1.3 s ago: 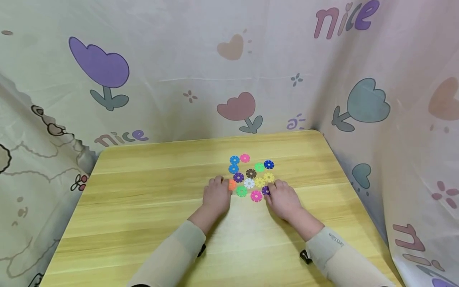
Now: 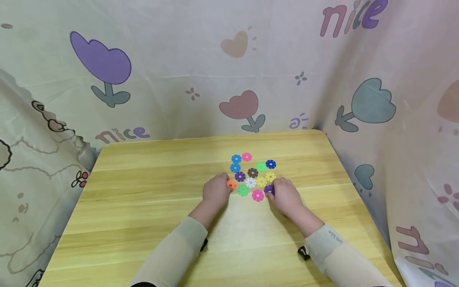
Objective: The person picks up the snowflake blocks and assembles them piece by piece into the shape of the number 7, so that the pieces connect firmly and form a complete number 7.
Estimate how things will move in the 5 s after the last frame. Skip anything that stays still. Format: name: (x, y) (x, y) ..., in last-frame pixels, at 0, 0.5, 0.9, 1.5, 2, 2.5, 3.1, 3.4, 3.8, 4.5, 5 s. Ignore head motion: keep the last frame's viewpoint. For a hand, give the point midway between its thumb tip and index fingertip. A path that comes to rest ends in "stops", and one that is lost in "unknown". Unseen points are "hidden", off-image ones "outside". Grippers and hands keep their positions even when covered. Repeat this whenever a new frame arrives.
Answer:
orange snowflake block: (232, 184) (232, 188) (233, 191) (234, 190) (237, 189) (239, 190) (243, 192) stops
purple snowflake block: (269, 190) (269, 191) (269, 193) (263, 192) (261, 191) (258, 190) (256, 191) stops
left hand: (226, 186) (226, 188) (227, 193) (225, 194) (229, 193) (232, 193) (234, 195) (234, 196) (234, 195) stops
right hand: (267, 192) (266, 193) (268, 194) (264, 197) (262, 195) (259, 193) (258, 193) stops

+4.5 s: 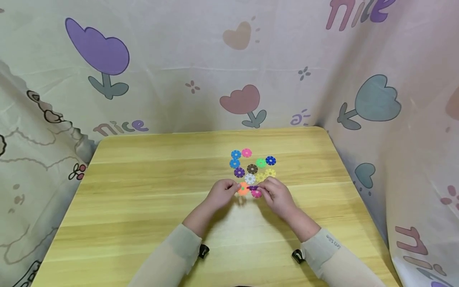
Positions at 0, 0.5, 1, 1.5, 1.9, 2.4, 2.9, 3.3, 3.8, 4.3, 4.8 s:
orange snowflake block: (243, 189) (244, 188) (244, 187) (243, 186) (243, 185) (233, 191) (230, 191) (227, 191) stops
purple snowflake block: (253, 188) (253, 187) (252, 187) (250, 186) (250, 186) (248, 187) (246, 187) (243, 186) stops
left hand: (235, 191) (235, 189) (236, 189) (236, 188) (238, 182) (244, 189) (240, 189) (236, 188) stops

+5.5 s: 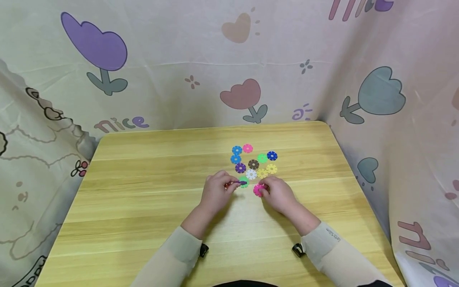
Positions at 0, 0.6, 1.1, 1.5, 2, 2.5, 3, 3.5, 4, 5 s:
pink snowflake block: (259, 190) (256, 188) (254, 184) (254, 184) (252, 185) (252, 185) (252, 185) (254, 185) (252, 184) (244, 182)
right hand: (256, 189) (255, 189) (254, 188) (253, 188) (252, 189) (252, 189) (252, 189) (253, 187) (252, 187) (263, 172)

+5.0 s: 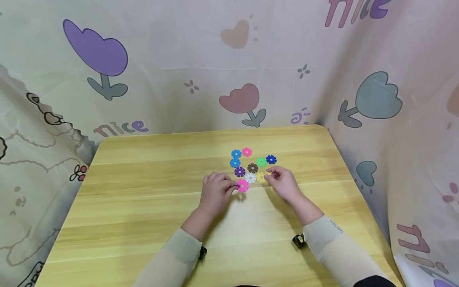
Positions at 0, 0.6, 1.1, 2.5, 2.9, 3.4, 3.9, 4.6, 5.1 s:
yellow snowflake block: (261, 177) (261, 177) (261, 176) (262, 176) (263, 177) (263, 179) (259, 182) (255, 185) (252, 186)
right hand: (262, 175) (258, 175) (257, 177) (258, 177) (259, 178) (261, 182) (258, 186) (253, 189) (252, 191)

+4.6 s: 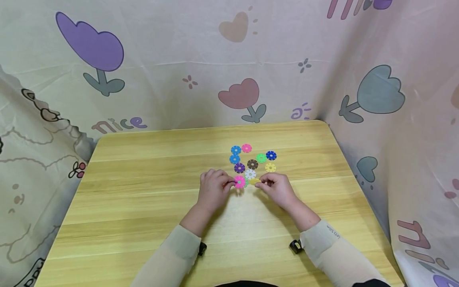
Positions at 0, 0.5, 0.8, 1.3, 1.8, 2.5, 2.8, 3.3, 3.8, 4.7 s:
yellow snowflake block: (255, 182) (252, 183) (252, 183) (252, 183) (252, 184) (252, 185) (252, 184) (252, 184) (252, 185) (246, 189)
left hand: (231, 183) (231, 184) (232, 185) (232, 185) (233, 185) (233, 186) (233, 186) (234, 186) (235, 186) (240, 191)
right hand: (253, 186) (251, 188) (251, 188) (250, 188) (249, 187) (250, 188) (250, 188) (249, 188) (249, 189) (242, 193)

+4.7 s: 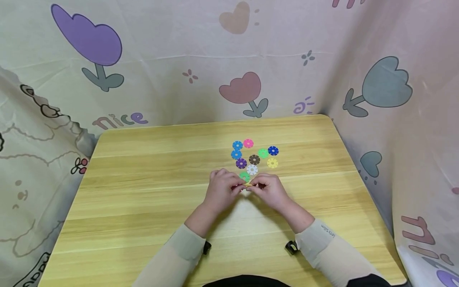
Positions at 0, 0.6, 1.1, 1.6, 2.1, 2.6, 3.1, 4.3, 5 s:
right hand: (244, 189) (246, 181) (243, 177) (241, 177) (240, 177) (242, 178) (242, 179) (247, 177) (250, 176)

